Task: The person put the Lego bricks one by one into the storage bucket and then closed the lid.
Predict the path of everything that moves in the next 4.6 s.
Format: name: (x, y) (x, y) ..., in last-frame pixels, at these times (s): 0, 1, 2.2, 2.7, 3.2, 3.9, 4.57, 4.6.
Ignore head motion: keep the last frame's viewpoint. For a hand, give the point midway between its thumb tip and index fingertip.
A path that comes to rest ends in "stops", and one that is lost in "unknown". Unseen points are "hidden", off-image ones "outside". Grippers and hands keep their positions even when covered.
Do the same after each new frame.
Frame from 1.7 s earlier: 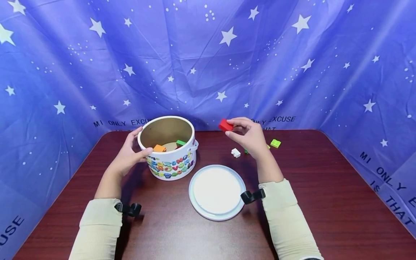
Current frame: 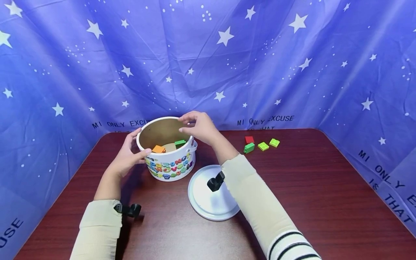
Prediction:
white Lego brick: (233, 151) (233, 151) (233, 151) (234, 152) (234, 152) (227, 145) (213, 133) (212, 133)
right hand: (181, 125) (212, 127) (236, 148) (236, 152) (237, 153) (230, 146) (216, 134) (215, 133)

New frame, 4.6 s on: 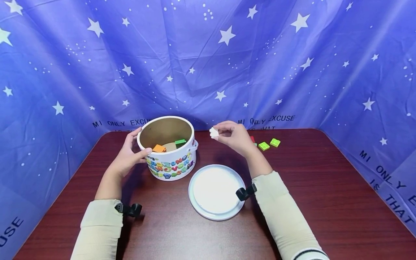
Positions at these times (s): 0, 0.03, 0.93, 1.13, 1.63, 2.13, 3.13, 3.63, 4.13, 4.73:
white Lego brick: (214, 133) (213, 132) (186, 125) (181, 125) hidden hidden hidden hidden hidden hidden
right hand: (217, 133) (216, 133) (188, 124) (184, 125) (183, 124) (195, 126) (226, 136) (238, 139) (250, 141) (256, 145)

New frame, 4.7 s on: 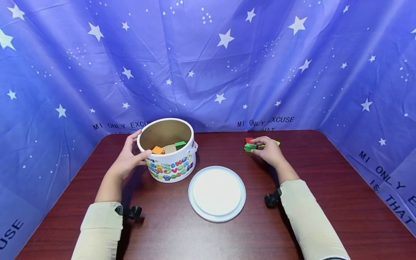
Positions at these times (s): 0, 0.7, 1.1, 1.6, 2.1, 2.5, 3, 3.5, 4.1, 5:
green Lego brick: (250, 147) (247, 148) (243, 146) (239, 147) (230, 145) (220, 143) (204, 134) (185, 133) (176, 135) hidden
right hand: (255, 147) (252, 147) (249, 145) (245, 146) (236, 144) (226, 141) (211, 133) (190, 130) (181, 130) (196, 128)

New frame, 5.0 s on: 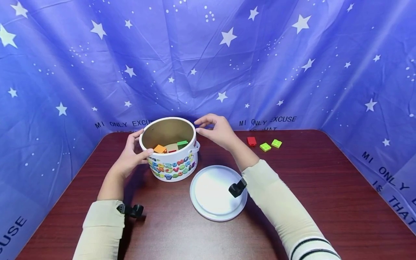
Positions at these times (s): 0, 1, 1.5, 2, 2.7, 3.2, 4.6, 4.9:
red Lego brick: hidden hidden hidden (252, 140) (251, 140) (252, 141) (241, 139) (238, 138)
right hand: (198, 127) (227, 131) (241, 134) (254, 137) (255, 140) (253, 141) (242, 140) (238, 140)

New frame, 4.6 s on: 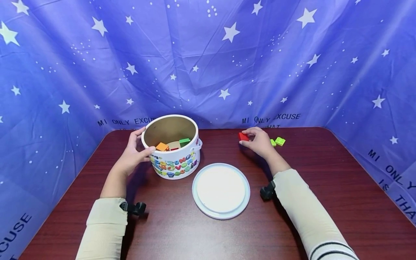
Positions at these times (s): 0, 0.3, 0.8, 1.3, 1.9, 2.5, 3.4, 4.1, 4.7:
red Lego brick: (244, 136) (240, 136) (231, 134) (217, 132) (195, 132) (183, 126) (185, 144) stops
right hand: (245, 138) (241, 138) (232, 136) (218, 133) (195, 133) (183, 127) (191, 127) (222, 135) (256, 136)

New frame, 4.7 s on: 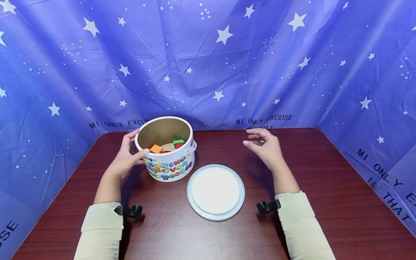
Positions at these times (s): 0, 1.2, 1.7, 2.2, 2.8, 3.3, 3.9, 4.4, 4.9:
lime green Lego brick: (273, 142) (273, 142) (273, 142) (272, 141) (273, 141) (273, 139) (263, 132) (251, 131) (238, 130)
right hand: (250, 137) (280, 145) (280, 145) (279, 143) (281, 142) (281, 139) (271, 132) (260, 132) (246, 131)

